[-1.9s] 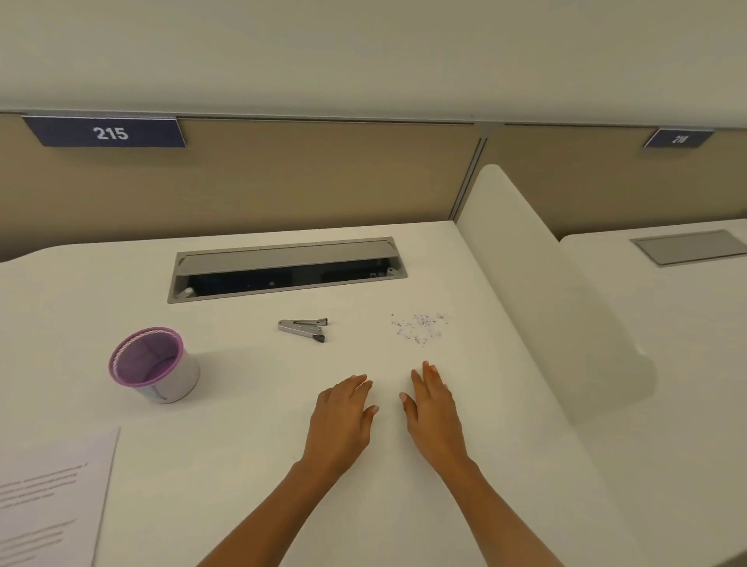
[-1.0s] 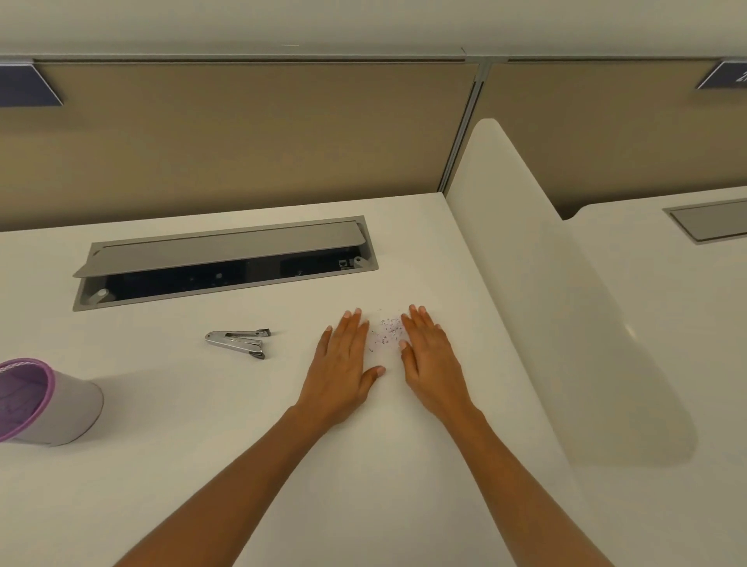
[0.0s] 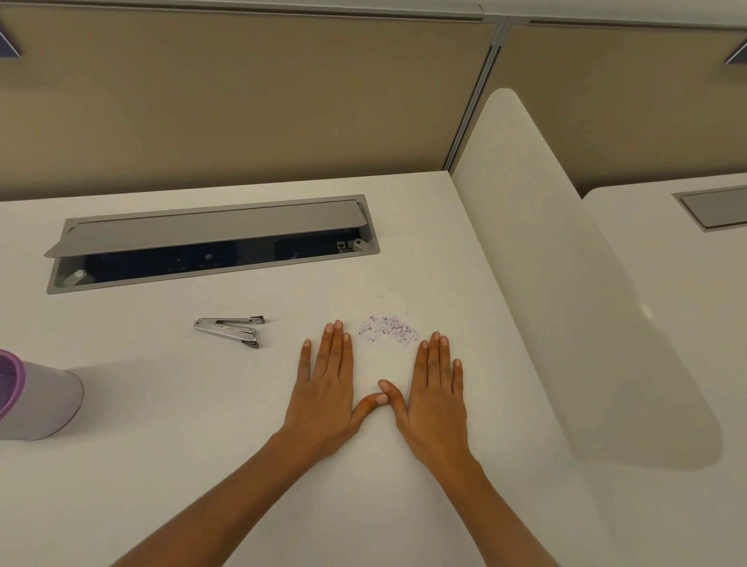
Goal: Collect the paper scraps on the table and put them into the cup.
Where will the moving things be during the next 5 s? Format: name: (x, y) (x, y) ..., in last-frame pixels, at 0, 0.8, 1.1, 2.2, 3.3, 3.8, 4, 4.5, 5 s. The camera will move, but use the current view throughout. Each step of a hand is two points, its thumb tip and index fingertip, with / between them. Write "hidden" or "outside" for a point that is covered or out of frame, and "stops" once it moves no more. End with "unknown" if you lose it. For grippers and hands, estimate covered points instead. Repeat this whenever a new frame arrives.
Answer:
pile of small paper scraps: (388, 329) (386, 327) (379, 326) (382, 327) (381, 322) (379, 322) (383, 319) (352, 312) (42, 363)
left hand: (381, 388)/(344, 332) (394, 349)/(392, 295) (368, 350)/(363, 304) (375, 332)/(370, 309) (375, 318)/(371, 315) (372, 316)/(374, 314) (370, 314)/(375, 313) (342, 308)/(345, 302) (49, 353)/(54, 339)
right hand: (389, 380)/(429, 341) (390, 341)/(395, 306) (404, 359)/(417, 322) (402, 337)/(400, 330) (385, 323)/(384, 317) (391, 324)/(389, 319) (394, 318)/(390, 316) (361, 311)/(357, 308) (83, 349)/(63, 351)

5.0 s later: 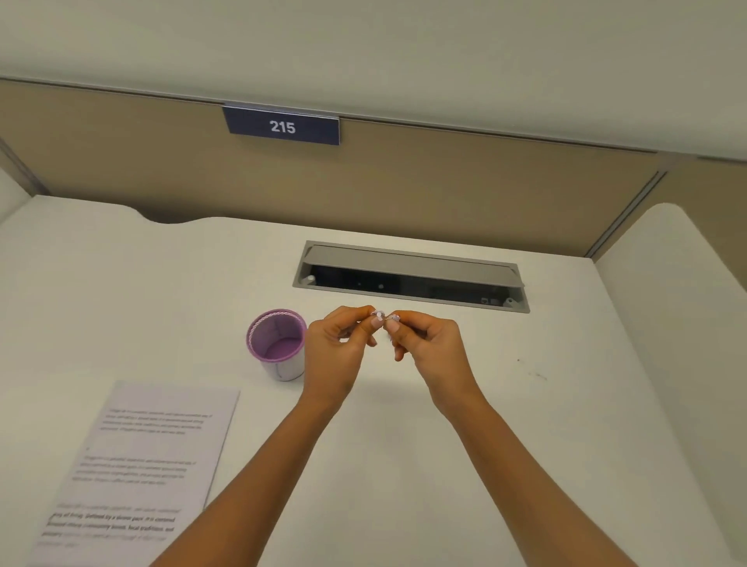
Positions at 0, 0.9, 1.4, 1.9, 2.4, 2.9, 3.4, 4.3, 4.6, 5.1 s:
pile of small paper scraps: (383, 319) (279, 330) (280, 347) stops
left hand: (374, 317)/(377, 309) (266, 333)/(269, 323) (264, 323)/(269, 321) (264, 322)/(268, 314) (253, 323)/(268, 305) (256, 323)/(265, 307) (253, 321)/(264, 307) (343, 332)/(347, 320) (449, 376)/(455, 370) (514, 386)/(503, 362)
right hand: (389, 319)/(384, 317) (274, 334)/(282, 319) (272, 330)/(285, 317) (268, 323)/(282, 314) (277, 322)/(278, 317) (269, 323)/(274, 314) (265, 321)/(274, 314) (378, 325)/(375, 321) (501, 383)/(492, 377) (561, 397)/(562, 384)

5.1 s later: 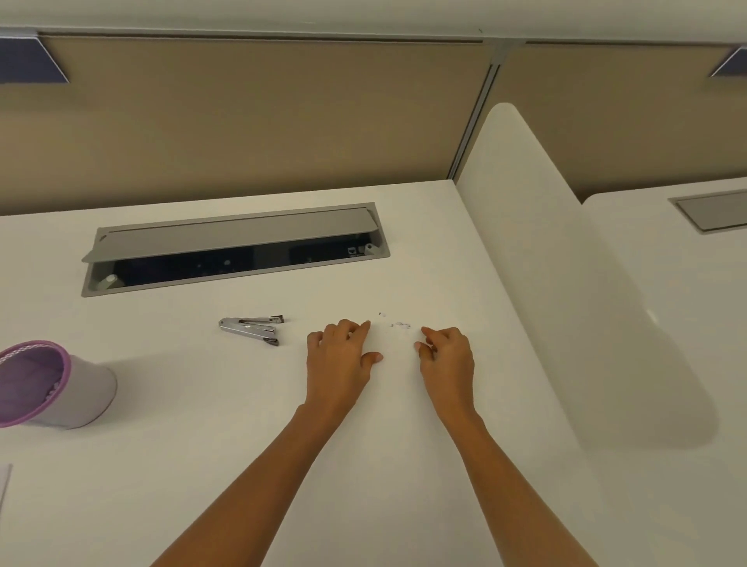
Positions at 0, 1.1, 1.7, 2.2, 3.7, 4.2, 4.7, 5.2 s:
left hand: (376, 347)/(364, 321) (374, 333)/(382, 317) (379, 356)/(369, 323) (385, 337)/(373, 303) (382, 321)/(388, 318) (354, 304)/(358, 304) (172, 320)/(176, 314) outside
right hand: (426, 343)/(428, 328) (413, 336)/(410, 328) (404, 356)/(422, 337) (411, 332)/(415, 310) (409, 325)/(403, 324) (420, 297)/(415, 297) (228, 307)/(228, 305) (20, 365)/(32, 350)

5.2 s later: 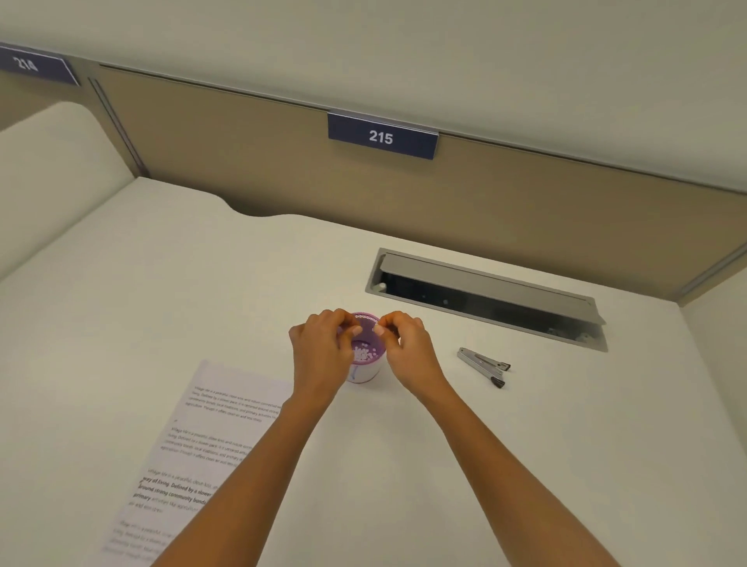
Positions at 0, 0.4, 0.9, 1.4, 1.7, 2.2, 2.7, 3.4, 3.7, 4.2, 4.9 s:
left hand: (354, 328)/(352, 323) (350, 329)/(353, 320) (358, 328)/(355, 322) (356, 327)/(357, 314) (353, 326)/(350, 316) (437, 354)/(437, 346) (575, 423)/(577, 424) (591, 414)/(600, 410) (577, 408)/(583, 401) stops
right hand: (377, 328)/(379, 321) (361, 333)/(370, 320) (370, 324)/(373, 323) (372, 324)/(374, 320) (376, 325)/(374, 320) (457, 358)/(457, 352) (616, 447)/(612, 440) (608, 425)/(609, 413) (605, 420)/(608, 411) (611, 408)/(605, 408) (671, 422)/(674, 426)

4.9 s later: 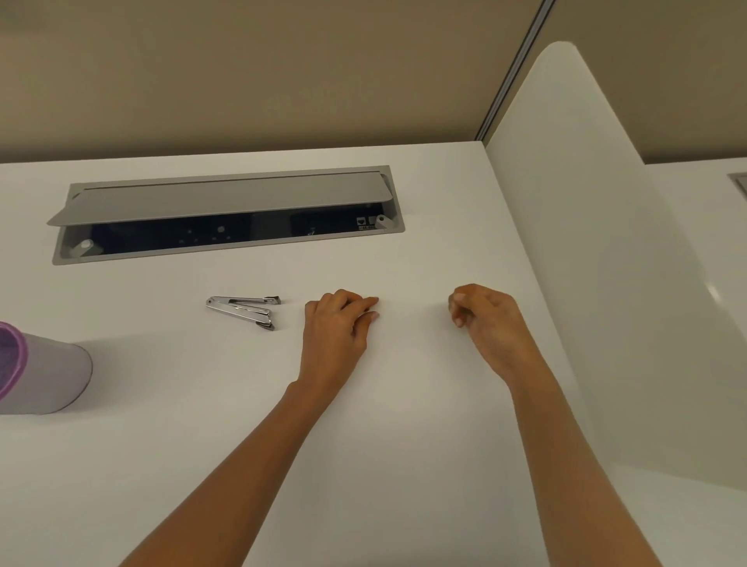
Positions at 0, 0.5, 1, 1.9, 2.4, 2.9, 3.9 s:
left hand: (369, 311)/(372, 300) (405, 337)/(392, 297) (447, 368)/(434, 310) (288, 381)/(288, 357) outside outside outside
right hand: (455, 298)/(452, 306) (469, 316)/(470, 324) (479, 317)/(480, 325) (389, 362)/(380, 385) (41, 386)/(31, 434) outside outside

